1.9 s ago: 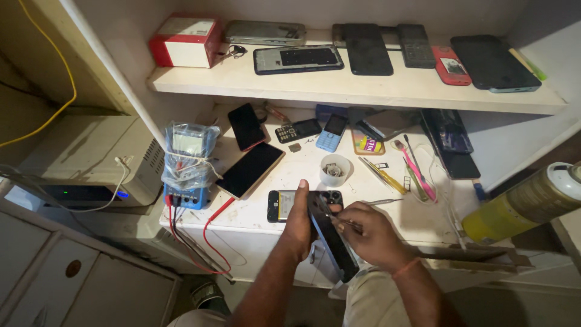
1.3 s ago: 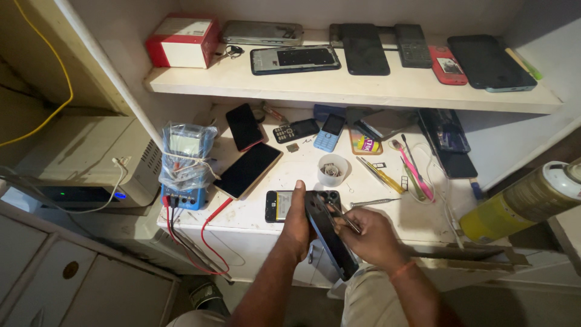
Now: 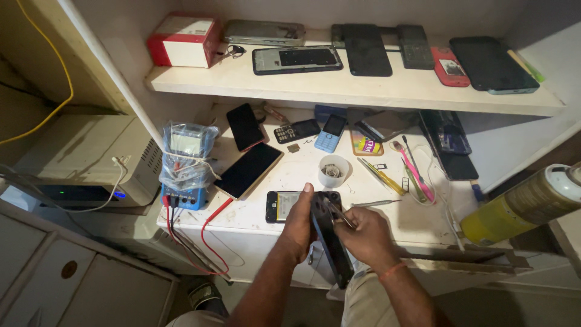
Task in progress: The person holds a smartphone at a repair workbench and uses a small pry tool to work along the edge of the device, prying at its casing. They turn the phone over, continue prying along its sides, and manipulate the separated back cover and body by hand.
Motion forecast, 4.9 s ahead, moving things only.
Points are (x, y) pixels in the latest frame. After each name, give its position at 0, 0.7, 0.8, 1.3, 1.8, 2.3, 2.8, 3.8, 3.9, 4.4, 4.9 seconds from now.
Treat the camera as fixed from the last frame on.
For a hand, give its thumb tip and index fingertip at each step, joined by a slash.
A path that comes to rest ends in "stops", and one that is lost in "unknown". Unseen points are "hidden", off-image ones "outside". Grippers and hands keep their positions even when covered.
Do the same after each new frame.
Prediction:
flat metal pry tool: (342, 215) (347, 214) (346, 215) (343, 212) (341, 211) (342, 212) (342, 210) (338, 211) (338, 211) (359, 189) (351, 203)
right hand: (339, 224)/(344, 227) (332, 216)/(334, 214) (332, 215)/(334, 214) (334, 216)/(337, 218) (333, 213)/(335, 215) (335, 214)/(337, 209) (331, 213)/(333, 217) (334, 215)/(335, 210) (333, 214)/(336, 209) (354, 203)/(349, 205) (340, 215)/(337, 213)

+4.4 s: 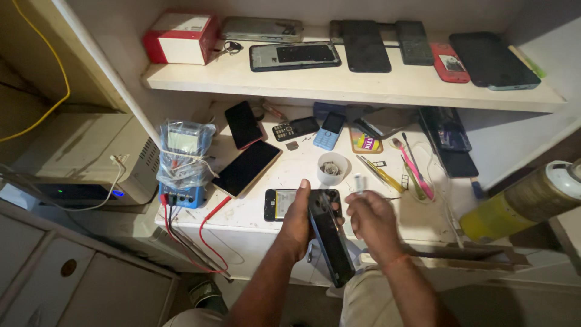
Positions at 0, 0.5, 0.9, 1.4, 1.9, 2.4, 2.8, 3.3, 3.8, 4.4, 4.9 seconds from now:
flat metal pry tool: (359, 186) (351, 200) (345, 203) (346, 211) (350, 198) (347, 220) (348, 227) (341, 214) (340, 203) (350, 189) (349, 191)
right hand: (353, 200)/(348, 203) (339, 213)/(336, 210) (334, 213)/(335, 210) (336, 213)/(338, 212) (339, 211)/(334, 210) (340, 224)/(332, 208) (342, 232)/(334, 222) (332, 216)/(326, 205) (334, 211)/(329, 201) (342, 203)/(337, 195) (341, 206)/(337, 203)

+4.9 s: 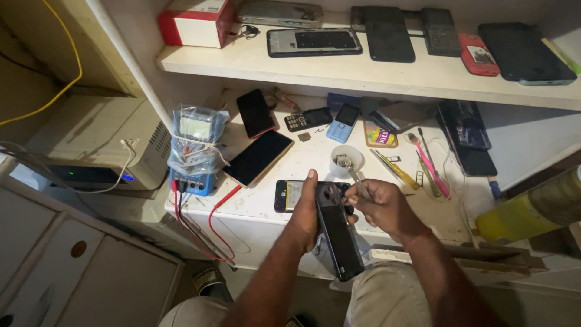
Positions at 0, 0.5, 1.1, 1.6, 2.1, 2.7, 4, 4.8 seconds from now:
flat metal pry tool: (360, 185) (366, 187) (363, 185) (357, 191) (349, 198) (343, 189) stops
left hand: (308, 171)/(350, 192) (308, 173)/(348, 192) (309, 172)/(347, 192) (311, 172)/(346, 191) (313, 174)/(336, 190) (319, 175)/(341, 193) stops

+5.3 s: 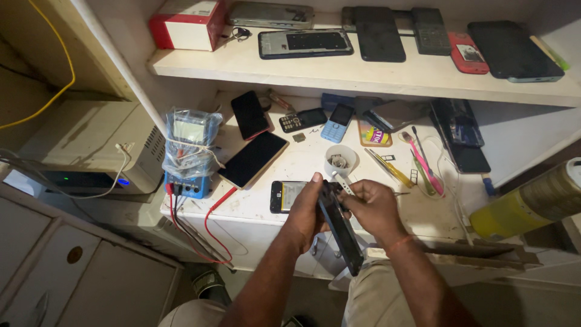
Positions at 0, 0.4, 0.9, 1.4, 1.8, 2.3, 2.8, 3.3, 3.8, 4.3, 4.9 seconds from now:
dark blue phone back cover: (340, 229) (340, 228) (341, 229) (339, 225) (338, 225) (320, 214) (293, 203) (289, 219) (284, 215) (300, 221) (304, 222)
smartphone body with exposed battery: (293, 195) (293, 195) (293, 195) (293, 195) (293, 195) (293, 195) (293, 195) (324, 210) (338, 216) (329, 219) (326, 219)
flat metal pry tool: (344, 185) (342, 193) (344, 192) (359, 192) (359, 191) (387, 176) (379, 164) stops
left hand: (316, 174)/(338, 190) (318, 175)/(333, 187) (317, 176)/(335, 187) (307, 173)/(339, 195) (306, 173)/(338, 190) (279, 162)/(315, 176) (273, 148)/(298, 170) (276, 156)/(299, 189) (264, 152)/(292, 186) (281, 161)/(302, 192) (290, 159)/(308, 191)
right hand: (343, 197)/(342, 195) (339, 200)/(340, 196) (338, 200)/(339, 197) (351, 204)/(353, 194) (349, 200)/(352, 192) (383, 183)/(390, 171) (312, 230)/(299, 233) (325, 217)/(319, 234) (340, 217)/(334, 215) (335, 225)/(329, 225) (329, 226)/(325, 221)

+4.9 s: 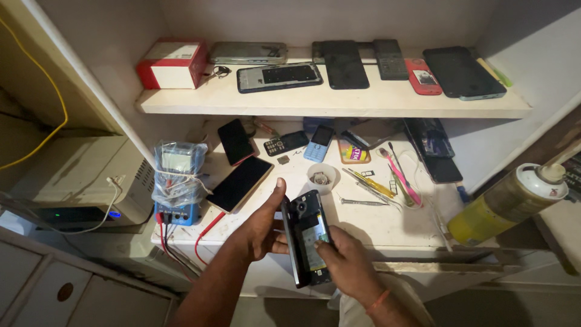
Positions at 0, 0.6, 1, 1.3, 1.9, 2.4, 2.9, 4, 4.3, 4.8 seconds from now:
dark blue phone back cover: (294, 242) (300, 242) (307, 242) (308, 240) (303, 241) (304, 243) (304, 245) (311, 218) (317, 215) (322, 214)
smartphone body with exposed battery: (313, 237) (314, 237) (318, 236) (318, 234) (313, 238) (312, 240) (309, 245) (311, 218) (317, 214) (322, 213)
left hand: (276, 181)/(298, 211) (287, 179)/(304, 209) (299, 180)/(310, 208) (301, 179)/(312, 214) (305, 183)/(293, 209) (303, 179)/(300, 206) (291, 177)/(301, 201) (273, 191)/(299, 186) (278, 186)/(304, 185) (287, 191)/(296, 181)
right hand: (319, 244)/(315, 239) (318, 243)/(316, 241) (316, 244)/(316, 240) (316, 243)/(314, 246) (316, 249)/(305, 257) (317, 248)/(306, 252) (309, 248)/(300, 240) (322, 236)/(314, 233) (334, 228)/(325, 231) (335, 236)/(337, 232)

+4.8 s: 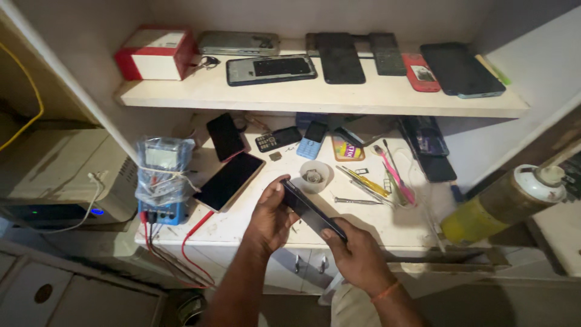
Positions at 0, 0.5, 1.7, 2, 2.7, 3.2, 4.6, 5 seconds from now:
left hand: (279, 188)/(288, 178) (280, 192)/(284, 186) (311, 197)/(301, 200) (299, 190)/(294, 197) (294, 196)/(289, 186) (280, 190)/(287, 181) (300, 201)/(295, 185) (301, 220)/(300, 207)
right hand: (327, 234)/(330, 230) (334, 224)/(334, 212) (322, 215)/(322, 210) (330, 213)/(333, 199) (356, 202)/(353, 195) (348, 211)/(353, 190) (346, 212)/(340, 204) (337, 216)/(332, 208)

